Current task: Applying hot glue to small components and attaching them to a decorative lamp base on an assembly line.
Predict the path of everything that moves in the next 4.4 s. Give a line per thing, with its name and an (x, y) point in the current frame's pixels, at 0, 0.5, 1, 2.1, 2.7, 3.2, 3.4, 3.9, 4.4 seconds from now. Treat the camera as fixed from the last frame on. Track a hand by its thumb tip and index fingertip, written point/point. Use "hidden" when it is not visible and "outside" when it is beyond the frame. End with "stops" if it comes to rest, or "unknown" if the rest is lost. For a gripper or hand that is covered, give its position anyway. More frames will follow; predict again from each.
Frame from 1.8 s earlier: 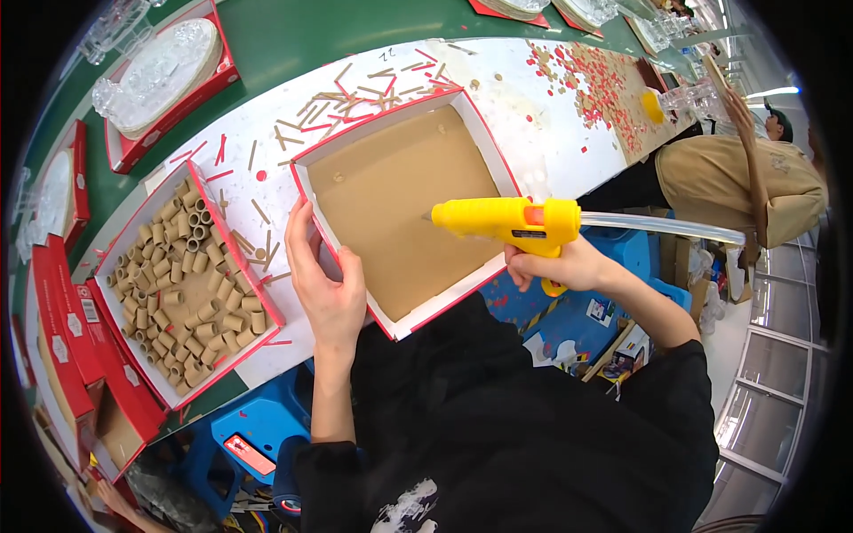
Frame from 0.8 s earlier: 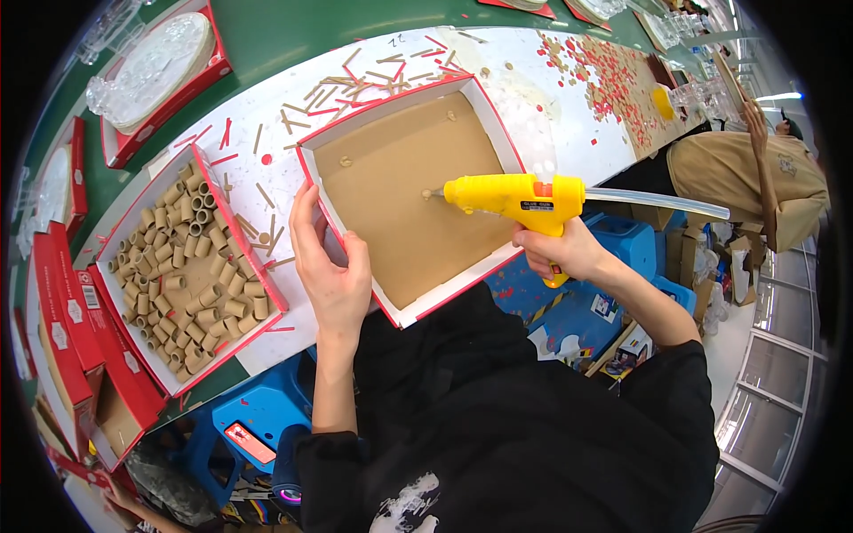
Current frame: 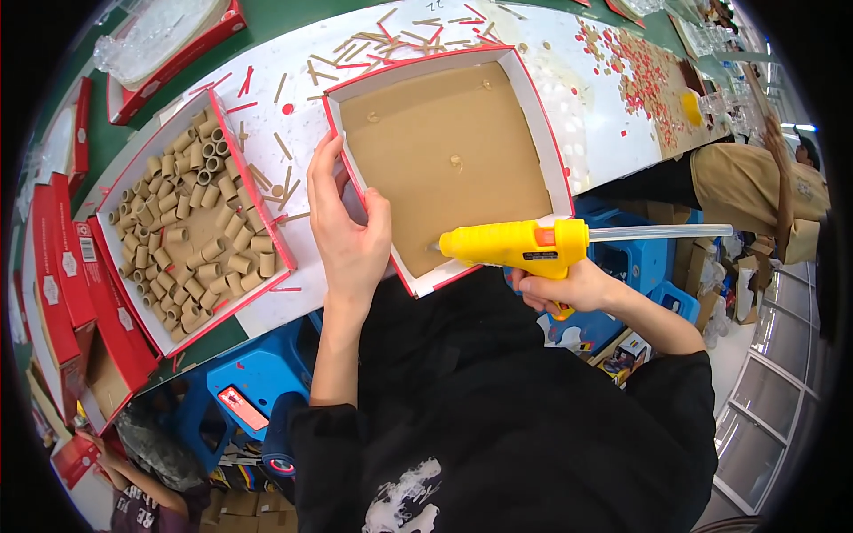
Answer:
yellow hot glue gun: (526, 247) (528, 245) (585, 235) (612, 222) (619, 124) (611, 105) stops
shallow red cardboard box: (446, 163) (445, 166) (443, 164) (447, 161) (449, 164) (492, 134) stops
clear figure lamp on round white base: outside outside outside outside outside outside outside outside (361, 32)
left hand: (370, 188)/(342, 138) (370, 190)/(342, 140) (367, 189)/(339, 139) (365, 191)/(336, 137) (365, 192)/(344, 146) (410, 48)/outside outside unknown
right hand: (522, 291)/(517, 281) (525, 290)/(521, 278) (580, 278)/(562, 251) (597, 259)/(600, 254) (634, 140)/(611, 140) (606, 140)/(601, 148) (601, 140)/(599, 149) (598, 138)/(596, 149) (603, 133)/(600, 140)

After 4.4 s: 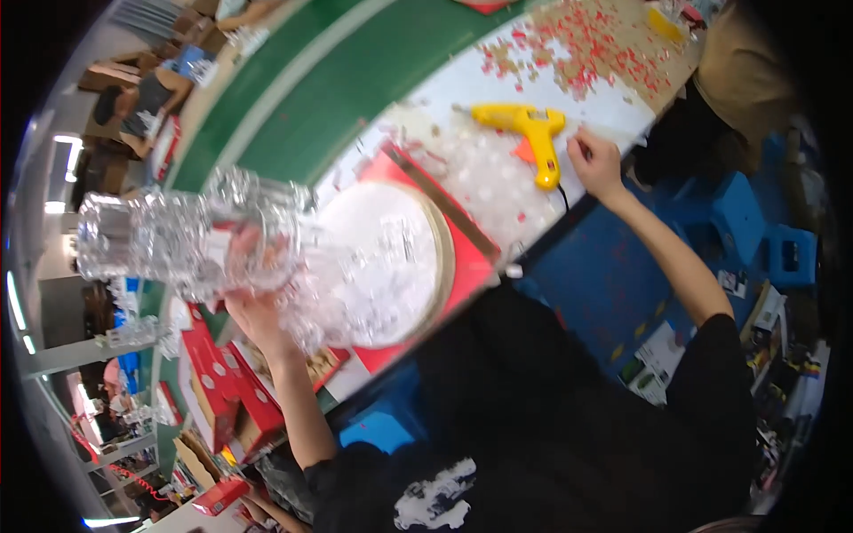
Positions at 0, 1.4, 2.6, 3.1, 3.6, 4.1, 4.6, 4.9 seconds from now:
shallow red cardboard box: (420, 247) (420, 247) (418, 241) (428, 233) (415, 244) (411, 231) (416, 238) (429, 228)
clear figure lamp on round white base: (287, 253) (336, 221) (388, 211) (390, 213) (369, 224) (348, 231) stops
left hand: (214, 282)/(242, 232) (314, 258)/(334, 274) (380, 232)/(385, 203) (382, 225)/(386, 209) (350, 244)/(349, 227) (415, 339)/(411, 307) (416, 342)/(420, 318) (428, 335)/(426, 319)
right hand: (571, 139)/(576, 146) (585, 135)/(593, 148) (396, 214)/(377, 201) (394, 208)/(371, 201) (398, 163)/(392, 151) (505, 265)/(490, 250) (510, 276)/(500, 262) (444, 195)/(414, 140)

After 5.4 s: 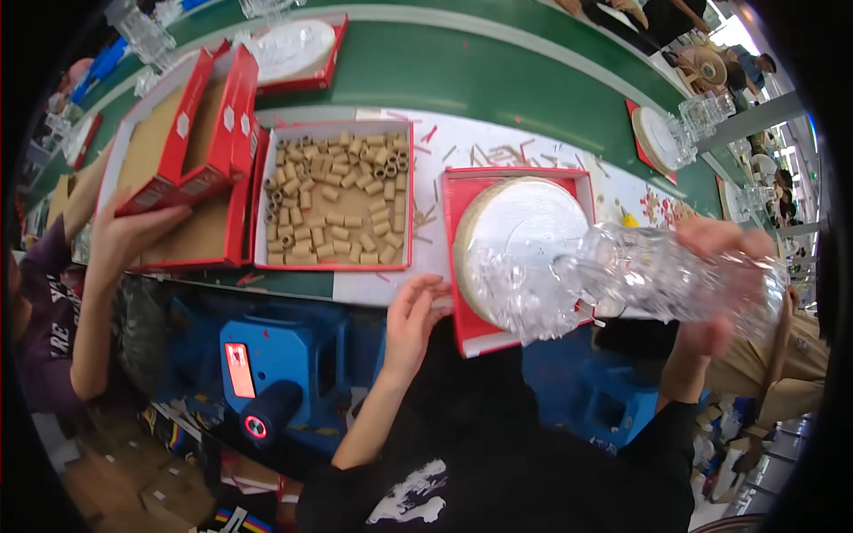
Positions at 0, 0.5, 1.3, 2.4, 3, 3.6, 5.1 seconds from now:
yellow hot glue gun: (629, 221) (629, 221) (629, 221) (638, 254) (623, 310) (608, 315) (611, 315)
shallow red cardboard box: (520, 260) (453, 345) (491, 225) (488, 206) stops
clear figure lamp on round white base: (593, 266) (560, 375) (572, 211) (520, 139) stops
small brown cardboard tube: hidden hidden hidden (425, 254) (517, 266) (518, 270) (524, 276)
left hand: (431, 290)/(443, 276) (438, 300)/(478, 295) (364, 287)/(402, 270) (417, 261)/(416, 242) (514, 270)/(513, 248) (517, 274)/(515, 252) (516, 282)/(521, 263)
right hand: (714, 336)/(736, 218) (668, 490)/(747, 380) (692, 164)/(693, 117) (641, 270)/(632, 276) (615, 355)/(602, 312) (599, 363)/(589, 319) (600, 361)/(591, 318)

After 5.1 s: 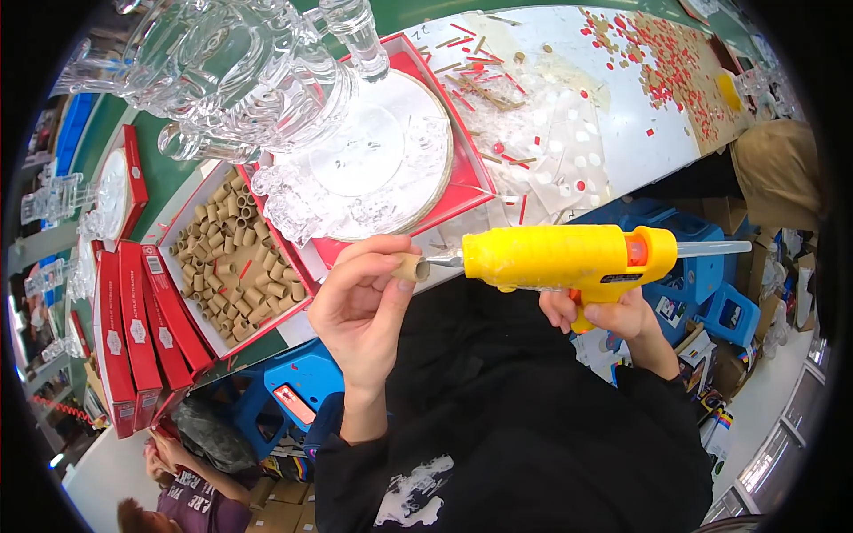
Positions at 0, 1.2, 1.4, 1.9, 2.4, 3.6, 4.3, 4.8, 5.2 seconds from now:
yellow hot glue gun: (576, 260) (587, 131) (578, 126) (578, 126) (578, 126) (578, 126) (578, 126) (576, 126) (629, 214)
small brown cardboard tube: (412, 268) (414, 254) (440, 253) (559, 194) (507, 206) (482, 209) (482, 207) (472, 198) (469, 199)
small white plastic cap: hidden hidden hidden hidden (474, 215) (464, 214) (466, 213) (456, 204) (452, 203)
left hand: (408, 277)/(393, 259) (410, 263)/(402, 235) (442, 260)/(434, 231) (513, 240)/(499, 199) (471, 225)/(475, 195) (460, 228)/(456, 202) (457, 224)/(455, 201) (455, 214)/(450, 191) (449, 213)/(445, 192)
right hand: (587, 316)/(552, 263) (598, 155)/(588, 150) (621, 164)/(630, 146) (564, 206)/(555, 189) (523, 209)/(509, 191) (495, 220)/(495, 192) (512, 211)/(513, 185) (604, 158)/(604, 150) (621, 266)/(615, 207)

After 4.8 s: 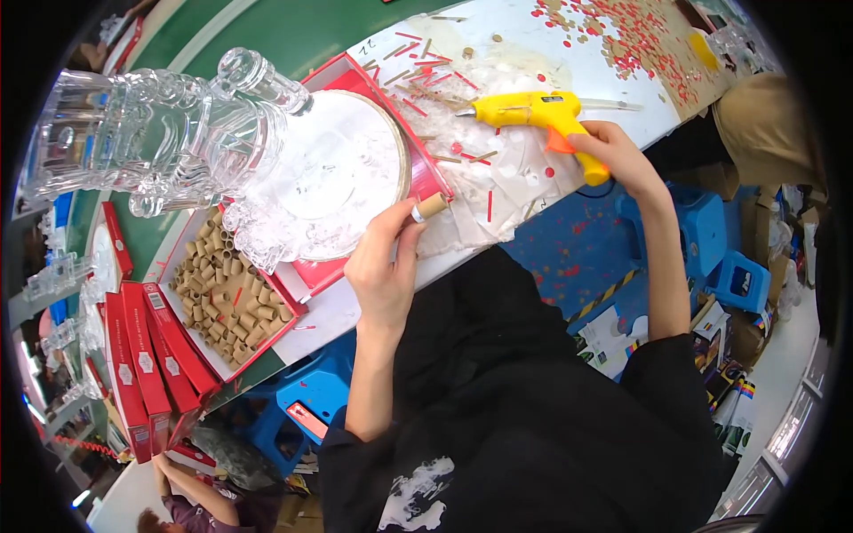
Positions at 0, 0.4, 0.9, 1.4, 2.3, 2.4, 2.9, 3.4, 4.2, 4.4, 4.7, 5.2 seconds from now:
yellow hot glue gun: (540, 113) (600, 196) (554, 210) (551, 207) (551, 215) (551, 215) (550, 216) (553, 183) (554, 114) stops
small brown cardboard tube: (432, 205) (431, 206) (424, 209) (422, 212) (423, 213) (423, 212) (423, 210) (414, 207) (424, 196) (428, 200) (431, 197) (434, 196)
small white plastic cap: (417, 213) (414, 212) (408, 215) (407, 218) (406, 217) (406, 217) (408, 216) (400, 215) hidden hidden hidden hidden
left hand: (418, 223)/(408, 202) (414, 222)/(406, 203) (407, 222)/(400, 204) (401, 225)/(395, 204) (408, 225)/(400, 208) (409, 225)/(400, 206) (409, 225)/(400, 207) (403, 223)/(392, 206) (420, 202)/(401, 211) (423, 203)/(406, 210) (419, 209)/(413, 209) (429, 201)/(417, 203)
right hand: (571, 141)/(573, 132) (597, 252)/(585, 190) (564, 256)/(541, 217) (558, 252)/(535, 214) (557, 259)/(535, 224) (557, 260)/(536, 225) (550, 260)/(537, 228) (549, 222)/(542, 186) (548, 152)/(542, 145) stops

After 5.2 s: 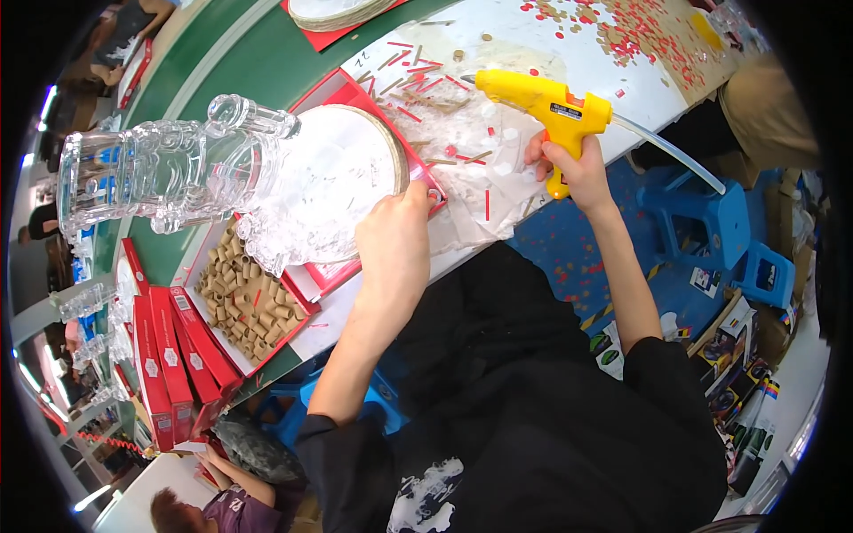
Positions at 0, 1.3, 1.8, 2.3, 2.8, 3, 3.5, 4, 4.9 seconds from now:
yellow hot glue gun: (553, 104) (555, 105) (564, 104) (584, 97) (564, 106) (577, 106) (578, 107) (558, 113) (415, 154)
shallow red cardboard box: (336, 187) (200, 112) (210, 143) (196, 165) stops
clear figure lamp on round white base: (243, 173) (131, 106) (146, 144) (65, 229) stops
shallow red cardboard box: (149, 369) (149, 369) (149, 369) (149, 369) (94, 343) (180, 164) (428, 166) (402, 192) (400, 197)
right hand: (546, 143)/(537, 140) (546, 136)/(539, 124) (550, 134)/(545, 116) (572, 124)/(563, 112) (572, 122)/(548, 120) (562, 123)/(552, 110) (561, 135)/(554, 111) (538, 163)/(520, 119) (415, 189)/(421, 183)

